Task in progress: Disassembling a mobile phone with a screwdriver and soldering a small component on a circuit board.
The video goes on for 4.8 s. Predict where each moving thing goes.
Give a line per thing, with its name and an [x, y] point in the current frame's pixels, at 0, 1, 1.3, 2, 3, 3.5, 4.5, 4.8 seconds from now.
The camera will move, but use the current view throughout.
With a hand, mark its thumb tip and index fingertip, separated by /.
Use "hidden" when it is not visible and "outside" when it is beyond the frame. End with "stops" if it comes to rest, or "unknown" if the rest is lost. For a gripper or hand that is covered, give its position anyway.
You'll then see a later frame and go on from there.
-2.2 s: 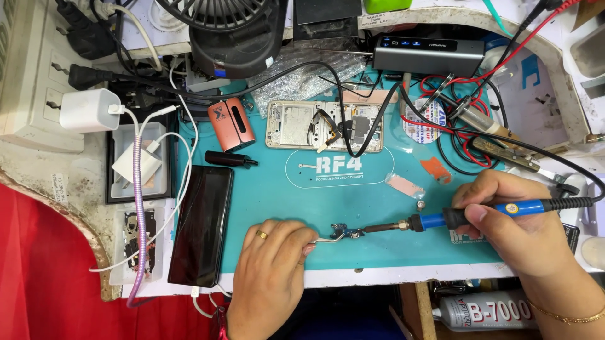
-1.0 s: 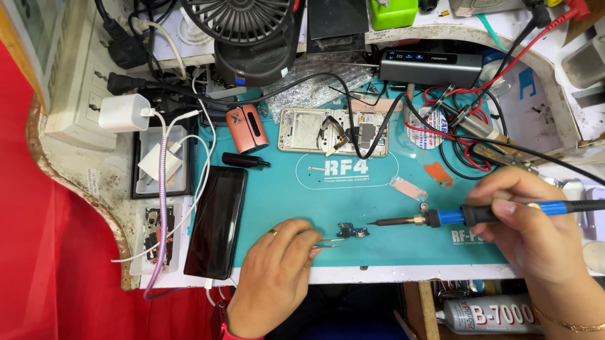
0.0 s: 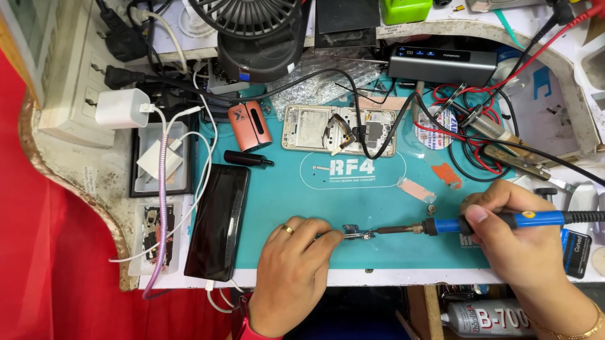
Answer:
blue soldering iron: [469, 224] [464, 226] [497, 207] [524, 173] [538, 187] [531, 191] [549, 188] [478, 223]
curved metal tweezers: [342, 236] [344, 237] [333, 227] [294, 238] [294, 238] [294, 238] [308, 235] [312, 234]
left hand: [320, 241]/[340, 234] [322, 238]/[341, 233] [320, 234]/[324, 230] [241, 120]/[244, 78] [239, 73]/[238, 76] [243, 101]/[249, 92] [336, 200]/[337, 200] [310, 246]/[308, 241]
right hand: [474, 209]/[483, 223] [466, 212]/[478, 226] [515, 200]/[507, 204] [536, 178]/[527, 176] [566, 188]/[545, 181] [558, 191]/[530, 183] [578, 188]/[554, 181] [495, 213]/[490, 215]

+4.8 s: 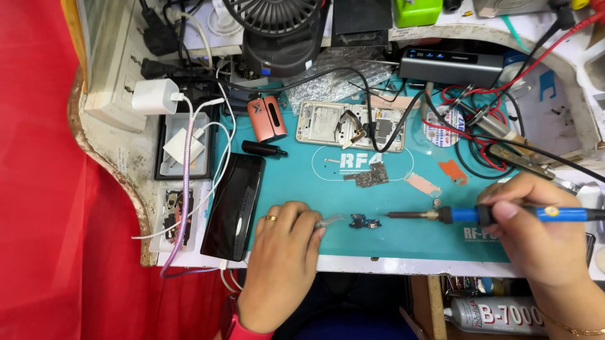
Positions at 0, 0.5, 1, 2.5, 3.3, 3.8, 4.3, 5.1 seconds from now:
blue soldering iron: [482, 215] [480, 219] [474, 220] [482, 214] [506, 200] [503, 201] [470, 227] [472, 225]
curved metal tweezers: [321, 223] [348, 227] [350, 227] [334, 224] [352, 221] [351, 224] [326, 243] [329, 241]
small blue circuit board: [365, 222] [365, 222] [365, 222] [363, 220] [353, 233] [359, 227] stops
left hand: [320, 231]/[319, 227] [328, 231]/[345, 222] [332, 227]/[345, 220] [321, 226]/[326, 221] [338, 227]/[354, 215] [339, 227]/[356, 214] [321, 248]/[327, 236] [316, 249]/[329, 225]
right hand: [498, 205]/[494, 208] [493, 207]/[498, 219] [487, 209]/[491, 219] [498, 205]/[496, 208] [526, 192]/[521, 196] [522, 191]/[517, 196] [484, 219]/[479, 221] [485, 218]/[484, 220]

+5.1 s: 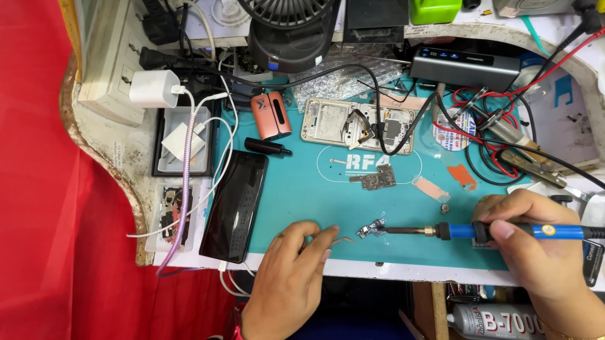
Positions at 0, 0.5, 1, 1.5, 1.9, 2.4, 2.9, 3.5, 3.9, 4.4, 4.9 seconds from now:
blue soldering iron: [481, 231] [471, 234] stops
curved metal tweezers: [333, 243] [343, 242] [349, 242] stops
left hand: [320, 252]/[334, 227] [338, 245]/[338, 246] [343, 242]/[342, 244] stops
right hand: [496, 225]/[494, 226] [482, 230]/[481, 230] [478, 231]/[475, 229] [475, 233]/[471, 231] [476, 232]/[472, 230] [476, 232]/[471, 230] [477, 231]/[473, 229] [477, 232]/[473, 232] [475, 232]/[471, 230] [476, 230]/[472, 230] [479, 233]/[477, 231]

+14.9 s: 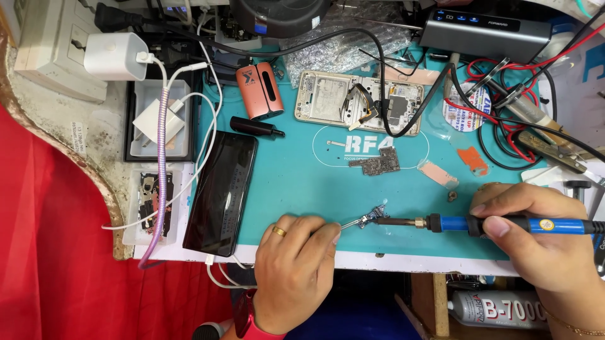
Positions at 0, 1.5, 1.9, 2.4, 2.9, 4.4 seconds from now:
blue soldering iron: [475, 225] [506, 235] [488, 256] [473, 259] stops
right hand: [489, 221]/[483, 219] [531, 242]/[521, 226] [502, 267]/[505, 250] [481, 271]/[482, 254] stops

